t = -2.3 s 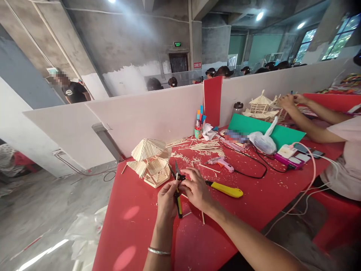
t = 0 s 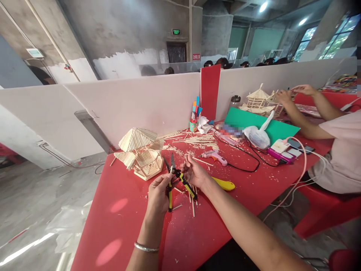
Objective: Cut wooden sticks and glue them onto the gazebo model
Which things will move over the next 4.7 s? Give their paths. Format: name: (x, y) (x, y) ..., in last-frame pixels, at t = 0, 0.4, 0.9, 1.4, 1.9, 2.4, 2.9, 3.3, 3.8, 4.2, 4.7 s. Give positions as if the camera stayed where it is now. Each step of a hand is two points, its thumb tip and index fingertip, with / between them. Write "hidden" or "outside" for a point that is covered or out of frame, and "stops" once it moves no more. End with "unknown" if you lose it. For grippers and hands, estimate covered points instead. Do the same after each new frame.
yellow and black snips: (177, 181) (169, 177) (168, 178) (166, 178) (170, 175) (170, 174) (170, 174) (170, 174) (170, 175) (168, 177) (168, 179)
short wooden stick: (171, 171) (162, 169) (161, 170) (159, 168) (161, 170) (159, 172) (160, 171) (160, 171) (159, 170) (157, 171) (156, 171)
left hand: (173, 174)/(172, 176) (164, 174)/(164, 174) (163, 174)/(162, 177) (160, 173)/(160, 175) (163, 174)/(164, 177) (161, 174)/(163, 179) (162, 175)/(163, 180) (162, 175)/(164, 180) (157, 177)/(158, 185) (159, 171)/(156, 174) (159, 172)/(160, 172)
right hand: (188, 152)/(188, 166) (178, 188)/(169, 187) (175, 204)/(161, 195) (173, 206)/(164, 199) (175, 192)/(163, 171) (177, 190)/(163, 170) (177, 190)/(163, 170) (177, 191)/(163, 171) (175, 192)/(163, 175) (175, 193)/(160, 177) (176, 194)/(160, 176)

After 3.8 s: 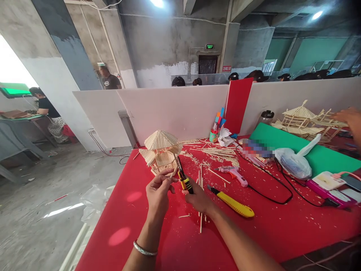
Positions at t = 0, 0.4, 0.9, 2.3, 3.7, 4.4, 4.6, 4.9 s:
yellow and black snips: (183, 179) (181, 181) (181, 183) (180, 184) (183, 184) (181, 188) (179, 189) (179, 190)
short wooden stick: (175, 172) (173, 172) (172, 172) (172, 173) (163, 169) (155, 170) (153, 169) (156, 168)
left hand: (172, 178)/(171, 186) (174, 173)/(171, 175) (174, 174)/(175, 173) (174, 174)/(175, 174) (164, 170)/(162, 172) (157, 171)/(154, 172) (155, 170)/(152, 171) (158, 168)/(155, 171)
right hand: (185, 198)/(176, 177) (185, 198)/(174, 179) (186, 200)/(174, 178) (184, 202)/(172, 187) (188, 197)/(179, 177) (189, 197)/(186, 177) (186, 198)/(186, 179) (180, 202)/(185, 180)

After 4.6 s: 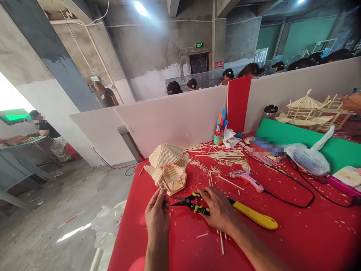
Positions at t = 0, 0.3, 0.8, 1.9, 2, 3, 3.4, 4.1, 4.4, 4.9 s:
left hand: (166, 189)/(163, 188) (169, 187)/(166, 188) (174, 189)/(170, 192) (168, 183)/(166, 189) (169, 182)/(165, 190) (168, 179)/(164, 188) stops
right hand: (201, 212)/(198, 190) (196, 216)/(197, 192) (191, 213)/(195, 194) (171, 193)/(170, 203) (171, 193)/(169, 203) (171, 196)/(167, 184) stops

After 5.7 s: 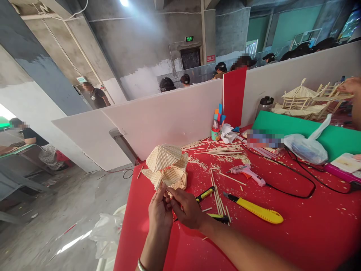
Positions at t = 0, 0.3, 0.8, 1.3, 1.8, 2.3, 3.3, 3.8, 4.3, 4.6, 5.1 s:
pink hot glue gun: (246, 172) (246, 172) (246, 172) (246, 172) (242, 171) (239, 172) (177, 157) (174, 163) stops
right hand: (172, 201)/(165, 188) (172, 201)/(165, 187) (172, 201)/(165, 187) (222, 179)/(215, 171) (255, 180)/(253, 174) (247, 177)/(245, 174) (187, 162)/(183, 157) (184, 167)/(179, 159) (185, 167)/(180, 164) stops

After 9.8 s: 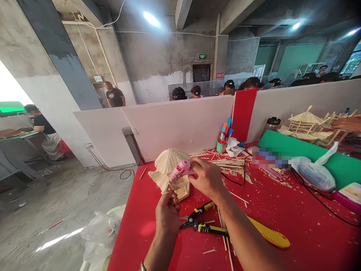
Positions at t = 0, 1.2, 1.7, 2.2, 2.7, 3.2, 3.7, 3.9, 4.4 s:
short wooden stick: (170, 187) (170, 186) (171, 186) (168, 186) (166, 187) (164, 185) (160, 186) stops
left hand: (174, 191)/(171, 194) (175, 189)/(171, 194) (176, 188)/(170, 194) (171, 190)/(169, 190) (169, 188)/(169, 190) (170, 182)/(167, 190) (167, 184)/(163, 190) (167, 184)/(164, 190) (166, 193)/(164, 191)
right hand: (194, 171)/(187, 167) (192, 172)/(186, 167) (193, 172)/(187, 167) (192, 171)/(187, 167) (193, 169)/(185, 164) (191, 169)/(185, 166) (188, 170)/(182, 167) (188, 169)/(183, 168) (187, 169)/(180, 166)

